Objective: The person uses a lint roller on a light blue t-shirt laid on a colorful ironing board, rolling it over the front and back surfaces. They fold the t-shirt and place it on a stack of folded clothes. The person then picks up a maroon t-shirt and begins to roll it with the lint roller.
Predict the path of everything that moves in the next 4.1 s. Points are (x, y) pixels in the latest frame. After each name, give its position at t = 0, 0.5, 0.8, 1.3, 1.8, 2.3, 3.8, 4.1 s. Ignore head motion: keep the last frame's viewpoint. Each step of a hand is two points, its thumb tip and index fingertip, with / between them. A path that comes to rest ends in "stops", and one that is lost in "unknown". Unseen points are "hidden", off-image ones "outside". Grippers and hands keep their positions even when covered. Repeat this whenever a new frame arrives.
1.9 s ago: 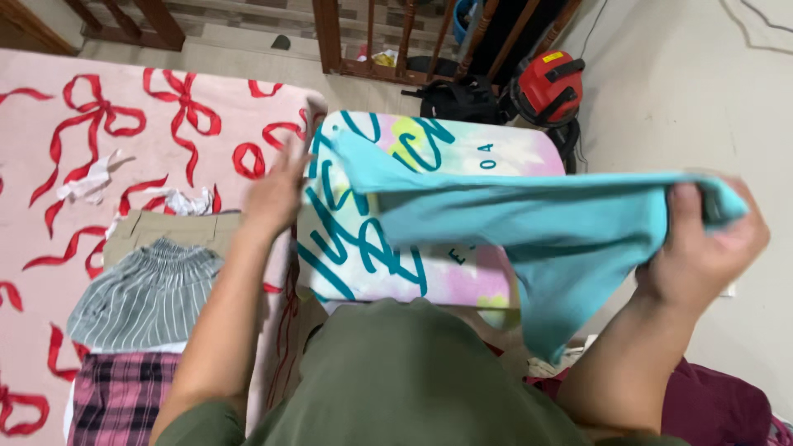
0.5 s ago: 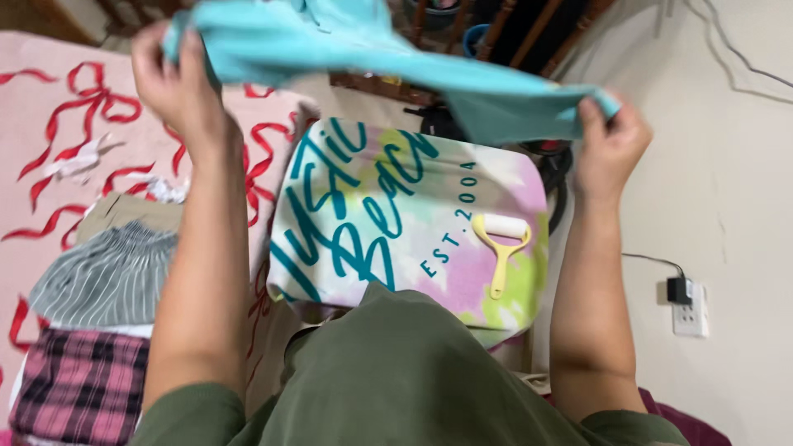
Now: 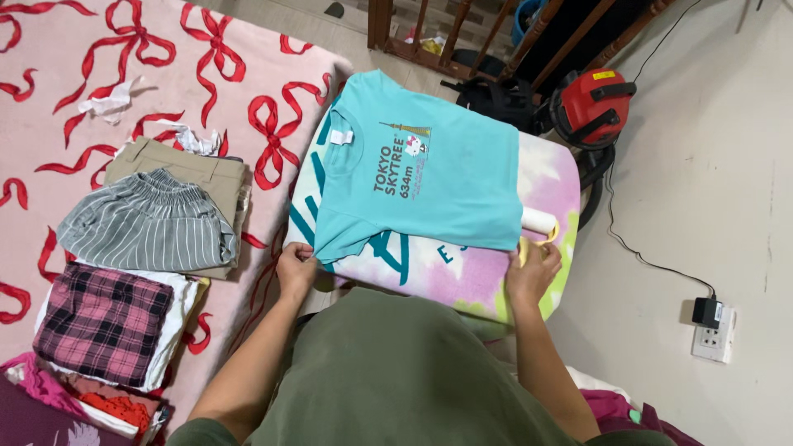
light blue t-shirt: (415, 167) (420, 171) (417, 165) (417, 166) (402, 157) (386, 154) (461, 92) (441, 185)
yellow lint roller: (533, 233) (585, 236) (439, 217) (440, 213) (424, 204) (508, 235) (656, 111) (564, 242)
left hand: (313, 252)/(306, 248) (341, 206)/(319, 180) (338, 218)/(344, 186) (330, 222)/(334, 188) (330, 220)/(332, 184) (279, 185)/(279, 156) (324, 96)/(330, 92) (341, 227)/(334, 224)
right hand: (513, 255)/(528, 245) (575, 251)/(596, 244) (459, 224)/(461, 207) (464, 226)/(461, 209) (448, 215)/(446, 199) (497, 252)/(502, 248) (610, 170)/(631, 156) (548, 265)/(565, 262)

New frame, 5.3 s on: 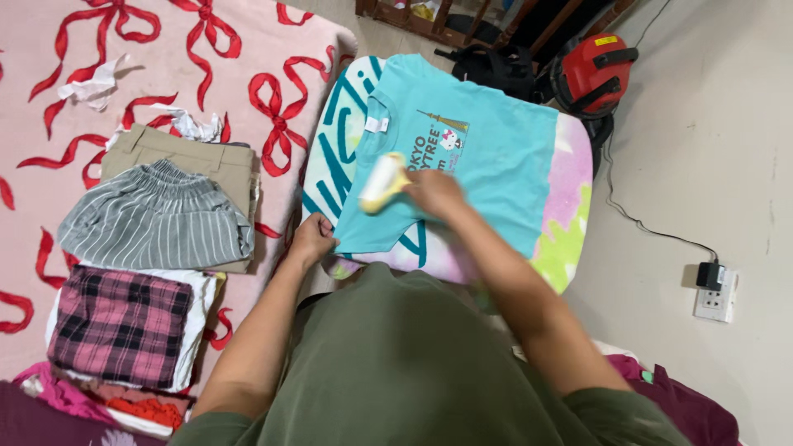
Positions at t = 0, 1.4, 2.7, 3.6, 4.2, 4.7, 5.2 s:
light blue t-shirt: (452, 155) (449, 163) (443, 167) (453, 160) (463, 166) (447, 207) (446, 210)
yellow lint roller: (389, 182) (570, 220) (437, 167) (552, 215) (604, 247) (529, 207) (491, 173)
left hand: (337, 243)/(328, 232) (354, 188)/(360, 165) (354, 192)/(354, 164) (369, 179)/(367, 153) (361, 190)/(358, 154) (357, 191)/(346, 165) (370, 158)/(366, 144)
right hand: (405, 191)/(405, 173) (578, 220)/(577, 209) (456, 170)/(449, 157) (534, 225)/(545, 226) (568, 264)/(572, 264) (530, 229)/(535, 221) (512, 177)/(507, 168)

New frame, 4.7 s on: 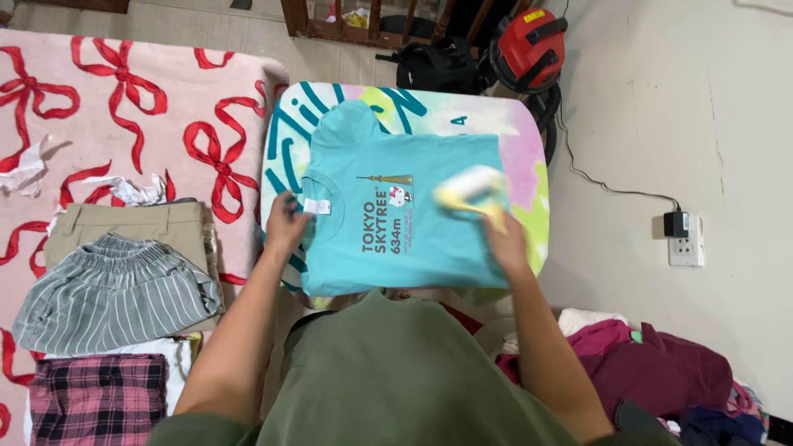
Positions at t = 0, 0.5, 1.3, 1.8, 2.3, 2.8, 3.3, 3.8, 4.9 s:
light blue t-shirt: (399, 213) (404, 216) (402, 206) (398, 206) (404, 210) (401, 218) (393, 220) (372, 11) (385, 165)
yellow lint roller: (475, 196) (434, 171) (408, 159) (425, 152) (508, 164) (500, 101) (459, 111) outside (361, 176)
left hand: (310, 217)/(294, 194) (317, 182)/(311, 169) (310, 175)/(304, 173) (315, 170)/(310, 171) (310, 172)/(308, 167) (308, 197)/(311, 199) (291, 192)/(286, 198) (234, 28)/(238, 16) (339, 224)/(338, 214)
right hand: (479, 217)/(484, 208) (454, 170)/(448, 163) (421, 150)/(422, 149) (438, 140)/(444, 142) (524, 161)/(518, 150) (489, 125)/(494, 128) (459, 133)/(468, 136) (586, 34)/outside (368, 212)/(365, 199)

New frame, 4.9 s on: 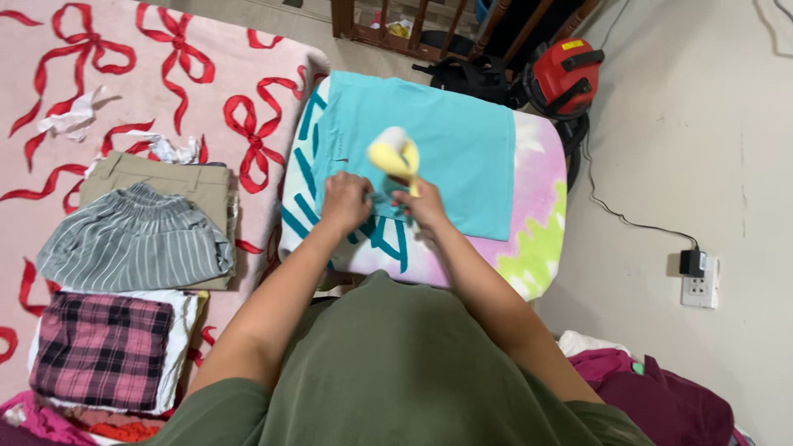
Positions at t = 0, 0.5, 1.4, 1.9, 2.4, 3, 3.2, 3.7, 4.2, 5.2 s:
light blue t-shirt: (421, 151) (410, 152) (405, 153) (415, 146) (411, 154) (416, 158) (415, 161) (422, 159) (430, 148) (419, 199)
yellow lint roller: (396, 159) (368, 208) (366, 227) (356, 176) (547, 234) (425, 184) (558, 213) (495, 198) (541, 190) (351, 172)
left hand: (369, 201)/(369, 191) (357, 249)/(353, 247) (308, 258)/(304, 242) (320, 205)/(304, 195) (320, 199)/(312, 199) (328, 207)/(323, 174) (326, 207)/(321, 174) (335, 202)/(332, 179) (334, 181)/(323, 146) (327, 199)/(333, 171)
right hand: (398, 195)/(397, 182) (372, 235)/(383, 224) (380, 246)/(383, 241) (378, 182)/(372, 162) (550, 227)/(553, 218) (437, 176)/(449, 178) (563, 206)/(569, 206) (498, 222)/(504, 218) (526, 220)/(529, 210) (373, 181)/(370, 160)

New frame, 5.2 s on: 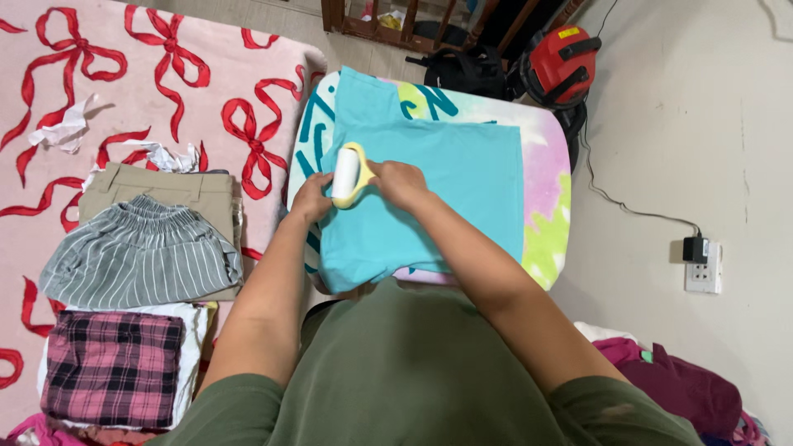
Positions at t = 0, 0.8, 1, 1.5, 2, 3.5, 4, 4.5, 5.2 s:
yellow lint roller: (353, 175) (460, 165) (372, 157) (550, 154) (404, 145) (408, 216) (529, 248) (366, 241) (420, 237)
left hand: (328, 202)/(333, 172) (343, 176)/(338, 150) (336, 176)/(335, 150) (329, 165)/(321, 146) (327, 157)/(322, 154) (333, 231)/(311, 224) (325, 230)/(307, 226) (327, 241)/(324, 245) (335, 265)/(329, 242)
right hand: (376, 183)/(371, 162) (482, 170)/(479, 152) (395, 156)/(387, 141) (557, 146)/(560, 146) (420, 135)/(416, 133) (431, 208)/(429, 208) (548, 254)/(541, 236) (393, 241)/(384, 227) (445, 236)/(435, 225)

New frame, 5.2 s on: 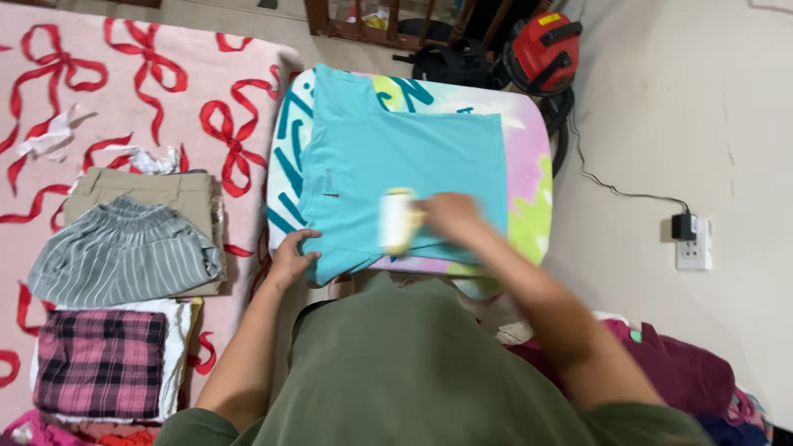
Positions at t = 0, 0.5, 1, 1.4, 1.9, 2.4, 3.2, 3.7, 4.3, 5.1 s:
light blue t-shirt: (403, 176) (399, 182) (411, 185) (405, 183) (402, 168) (397, 160) (384, 212) (367, 220) (391, 54) (391, 174)
yellow lint roller: (401, 221) (466, 210) (359, 190) (497, 187) (531, 172) (520, 188) stops
left hand: (321, 254)/(314, 232) (310, 259)/(311, 239) (325, 229)/(328, 213) (307, 234)/(318, 224) (292, 190)/(295, 187) (280, 180)/(284, 179) (249, 129)/(255, 137) (268, 174)/(263, 172) (233, 31)/(218, 8) (296, 209)/(280, 195)
right hand: (424, 217)/(415, 208) (474, 198)/(483, 207) (388, 186)/(380, 177) (518, 192)/(509, 177) (535, 196)/(553, 180) (449, 236)/(450, 218) (532, 164)/(518, 158) (474, 195)/(485, 172) (555, 105)/(580, 67) (486, 233)/(500, 220)

